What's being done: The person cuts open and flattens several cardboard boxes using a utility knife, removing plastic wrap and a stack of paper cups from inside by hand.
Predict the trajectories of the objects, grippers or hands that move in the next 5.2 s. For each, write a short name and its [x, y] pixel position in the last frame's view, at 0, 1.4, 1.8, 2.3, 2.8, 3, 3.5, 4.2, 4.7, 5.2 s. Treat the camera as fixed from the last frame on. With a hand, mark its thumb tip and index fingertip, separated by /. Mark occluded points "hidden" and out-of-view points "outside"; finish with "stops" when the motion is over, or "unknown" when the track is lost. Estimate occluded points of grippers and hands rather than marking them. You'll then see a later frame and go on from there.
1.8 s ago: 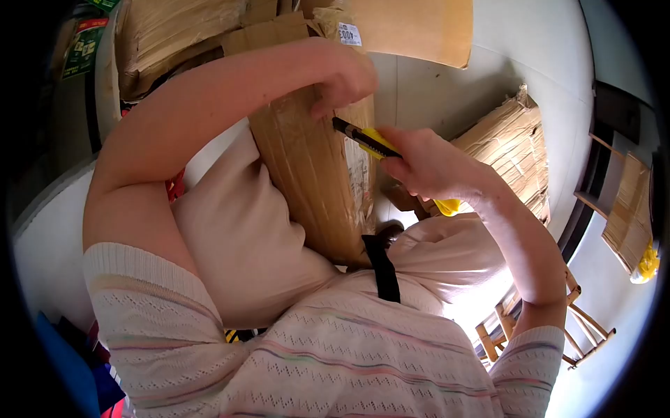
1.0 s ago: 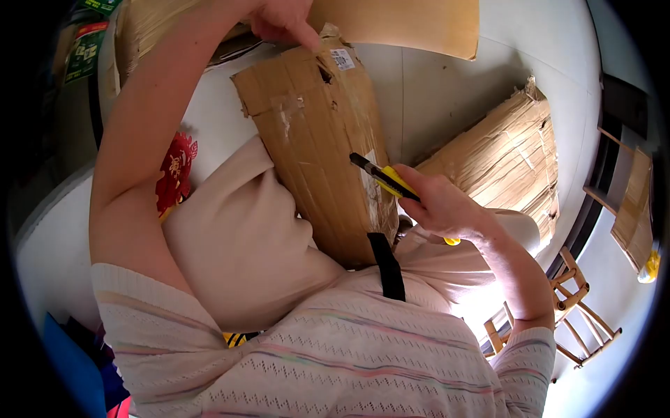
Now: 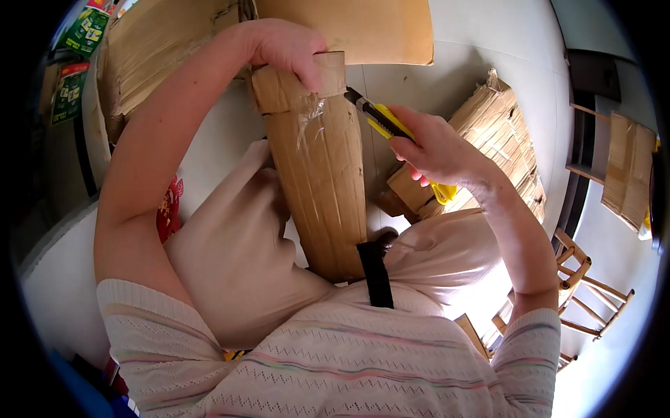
yellow and black utility knife: [396, 131] [398, 181] [382, 150] [379, 170] [364, 163] [358, 159] [364, 168] [367, 193] [393, 227] [380, 143]
worn taped cardboard box with two white labels: [322, 167] [324, 183] [327, 180] [310, 183] [305, 183] [306, 182] [302, 185] [305, 189] [312, 181] [325, 171]
left hand: [313, 90]/[314, 85] [311, 119]/[324, 119] [314, 115]/[331, 117] [299, 106]/[297, 102] [296, 108]/[301, 109] [301, 109]/[309, 108] [282, 134]/[287, 121] [294, 146]/[299, 142] [301, 125]/[305, 121] [309, 110]/[316, 111]
right hand: [401, 138]/[395, 137] [405, 197]/[398, 164] [381, 161]/[376, 147] [384, 181]/[377, 160] [368, 175]/[365, 153] [359, 165]/[345, 142] [354, 154]/[330, 139] [351, 180]/[328, 149] [391, 231]/[378, 193] [347, 129]/[359, 81]

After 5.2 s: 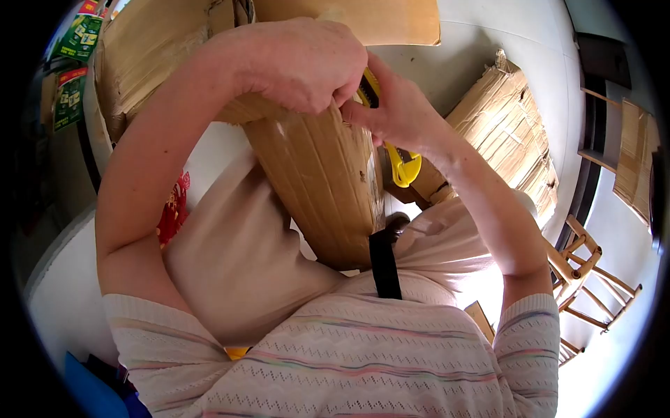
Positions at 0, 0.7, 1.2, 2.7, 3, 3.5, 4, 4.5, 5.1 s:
yellow and black utility knife: [384, 125] [408, 93] outside [346, 102] [364, 118] [357, 78] [383, 167] [362, 68] [391, 148]
worn taped cardboard box with two white labels: [327, 157] [339, 171] [347, 29] [316, 55] [320, 51] [327, 55] [329, 28] [337, 40] [328, 41]
left hand: [306, 94]/[315, 95] [341, 125]/[342, 119] outside [274, 25]/[277, 28] [280, 23]/[284, 22] [299, 18]/[299, 12] outside [292, 5]/outside outside
right hand: [348, 113]/[360, 61] [375, 67]/[375, 34] unknown

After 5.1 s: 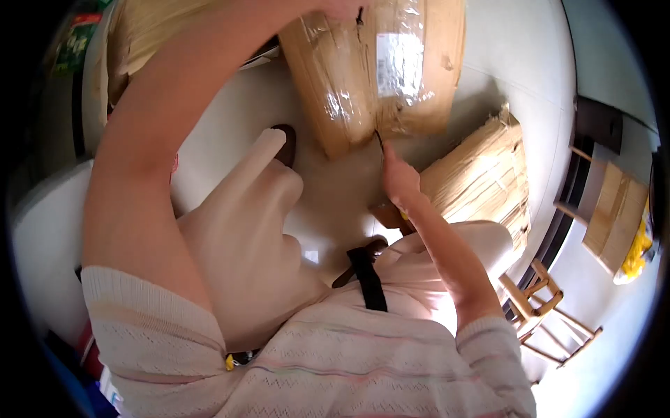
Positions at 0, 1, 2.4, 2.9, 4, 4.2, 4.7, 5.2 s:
yellow and black utility knife: [393, 176] [404, 62] [397, 121] [400, 138] [383, 180] [381, 218] [426, 66] [402, 102]
worn taped cardboard box with two white labels: [372, 65] [377, 102] [378, 88] [377, 83] [379, 103] [374, 75] [387, 79] [352, 110]
left hand: [340, 8]/outside [358, 47]/[358, 39] [365, 50]/[368, 43] [357, 56]/[359, 50] [353, 76]/[378, 75] [352, 53]/[373, 52] [352, 44]/[360, 36] [352, 53]/[360, 52]
right hand: [390, 163]/[386, 136] [384, 41]/[409, 21] [395, 109]/[393, 99] [397, 130]/[395, 116] [377, 173]/[384, 162] [376, 195]/[380, 186] [392, 56]/[430, 43] [351, 73]/[363, 29]

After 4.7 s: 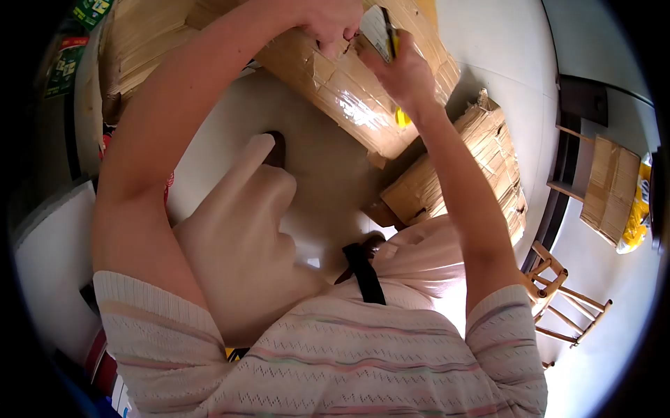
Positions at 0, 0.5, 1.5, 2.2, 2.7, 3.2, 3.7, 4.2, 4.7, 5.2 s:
yellow and black utility knife: [396, 63] [380, 98] [595, 77] [593, 73] [549, 190] [536, 238] [525, 270] [515, 291] [452, 297] [452, 290]
worn taped cardboard box with two white labels: [361, 78] [333, 110] [440, 67] [462, 114] [506, 91] [572, 217] [581, 263] [512, 208] [481, 211] [475, 204]
left hand: [326, 51]/[333, 43] [326, 59]/[333, 57] outside [564, 111]/[523, 47] [568, 60]/[570, 59] unknown
right hand: [364, 57]/[398, 41] [330, 77]/[338, 36] [579, 70]/[579, 63] [575, 54]/[577, 49] [558, 173]/[555, 169] unknown

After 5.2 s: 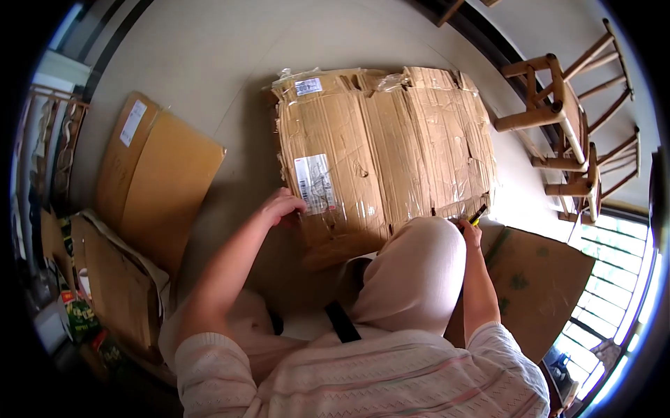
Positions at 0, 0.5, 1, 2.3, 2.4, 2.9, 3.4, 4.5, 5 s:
yellow and black utility knife: [472, 223] [470, 220] [478, 219] hidden hidden [444, 158] [98, 280] hidden [118, 278]
worn taped cardboard box with two white labels: [382, 152] [376, 152] [379, 154] [337, 161] stops
creased brown cardboard box: [117, 287] [117, 287] [117, 287] [117, 287] [117, 287] [128, 293] [95, 286] [143, 219] [199, 247]
left hand: [305, 206]/[301, 208] [298, 186]/[283, 184] [298, 187]/[288, 187] [113, 233]/[114, 228] [123, 286]/[121, 283] [118, 299]/[113, 292] unknown
right hand: [460, 220]/[463, 220] [457, 218]/[459, 217] [468, 210]/[476, 212] [409, 198]/[416, 187] [409, 206]/[417, 196] [419, 139]/[429, 146] [80, 289]/[78, 242] [113, 297]/[61, 197] [138, 302]/[118, 271]

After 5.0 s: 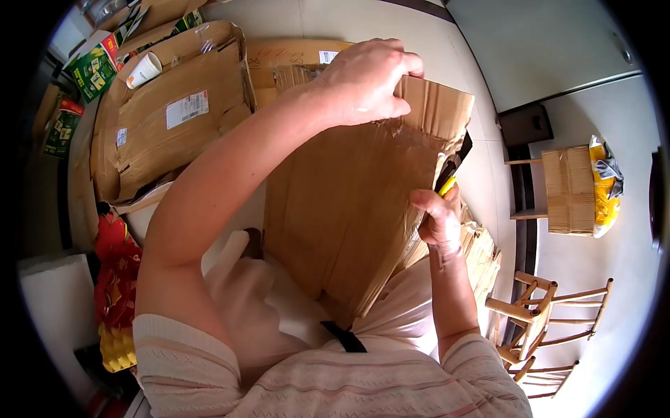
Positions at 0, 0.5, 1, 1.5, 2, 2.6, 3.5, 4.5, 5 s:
yellow and black utility knife: [448, 184] [406, 182] [394, 195] [380, 192] [379, 191] [361, 199] [354, 204] [346, 280] [365, 232]
creased brown cardboard box: [356, 199] [329, 208] [308, 203] [307, 205] [304, 209] [275, 227] [269, 231] [277, 238] [275, 220]
left hand: [395, 100]/[410, 74] [352, 147]/[359, 130] [341, 148]/[358, 119] [332, 133]/[343, 110] [342, 99]/[333, 112] [283, 163]/[293, 157] [307, 160]/[305, 153] [304, 171]/[309, 167] [308, 148]/[309, 143]
right hand: [412, 199]/[415, 167] [375, 180]/[384, 151] [401, 161]/[386, 152] [370, 149]/[358, 152] [363, 150]/[350, 155] [337, 163]/[328, 171] [320, 167]/[320, 179] [323, 270]/[321, 274] [345, 200]/[338, 209]

